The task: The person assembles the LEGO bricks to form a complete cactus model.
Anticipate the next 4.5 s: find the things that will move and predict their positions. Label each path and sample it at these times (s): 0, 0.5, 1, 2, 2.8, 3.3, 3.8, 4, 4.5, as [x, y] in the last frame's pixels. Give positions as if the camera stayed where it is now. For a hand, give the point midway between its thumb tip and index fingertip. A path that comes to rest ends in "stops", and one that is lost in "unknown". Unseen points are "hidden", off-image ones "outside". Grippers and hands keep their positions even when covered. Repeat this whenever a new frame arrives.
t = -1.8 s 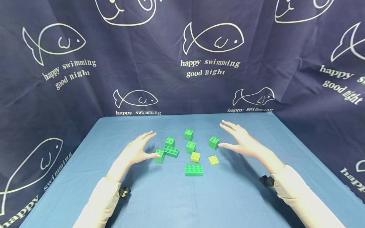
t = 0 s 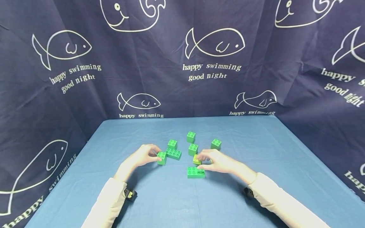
green square brick: [162, 158] [161, 158] [161, 159] [161, 158] [169, 157] [174, 158] [179, 159] [181, 160] [185, 161]
long green brick: [196, 172] [196, 172] [196, 172] [197, 168] [201, 163] [203, 162] [206, 159] [207, 159] [209, 157]
left hand: [164, 158] [163, 158] [164, 159] [163, 158] [171, 157] [176, 158] [182, 158] [184, 159] [187, 161]
right hand: [201, 165] [200, 172] [201, 174] [201, 169] [205, 164] [207, 163] [210, 160] [211, 160] [213, 158]

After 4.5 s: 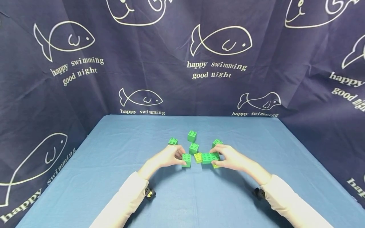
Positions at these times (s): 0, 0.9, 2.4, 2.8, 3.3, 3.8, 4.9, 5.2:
green square brick: [186, 161] [191, 164] [193, 167] stops
long green brick: [210, 158] [206, 156] [198, 159] stops
right hand: [215, 159] [209, 157] [201, 160] stops

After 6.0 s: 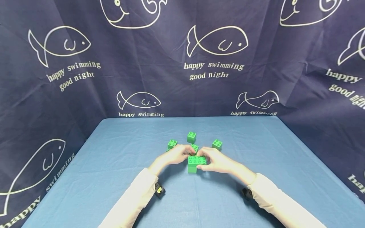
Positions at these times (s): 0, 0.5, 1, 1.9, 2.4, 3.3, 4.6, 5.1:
yellow-green square brick: hidden hidden [195, 155] [192, 155] [191, 155] [190, 155] [188, 150] [189, 148]
left hand: [195, 155] [197, 155] [195, 154] [196, 156] [193, 154] [193, 158] [191, 150] [192, 148]

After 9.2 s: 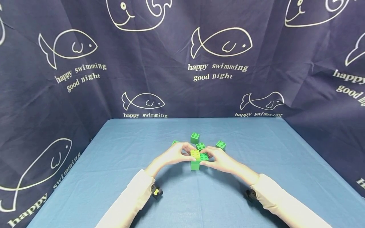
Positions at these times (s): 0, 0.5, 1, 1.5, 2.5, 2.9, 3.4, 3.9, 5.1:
left hand: [199, 156] [199, 156] [199, 156] [195, 155] [182, 152] [182, 153] [181, 153] [179, 156] [179, 159]

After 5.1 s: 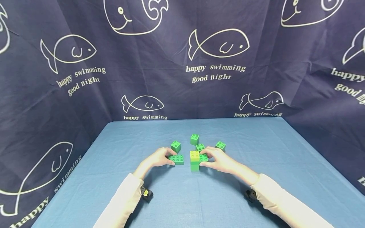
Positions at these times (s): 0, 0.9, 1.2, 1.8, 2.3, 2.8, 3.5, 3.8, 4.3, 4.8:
long green brick: [176, 160] [179, 154] [178, 152] [179, 148] [181, 147] [185, 149] [189, 151] stops
left hand: [178, 160] [182, 155] [182, 152] [183, 149] [184, 148] [187, 149] [192, 151] stops

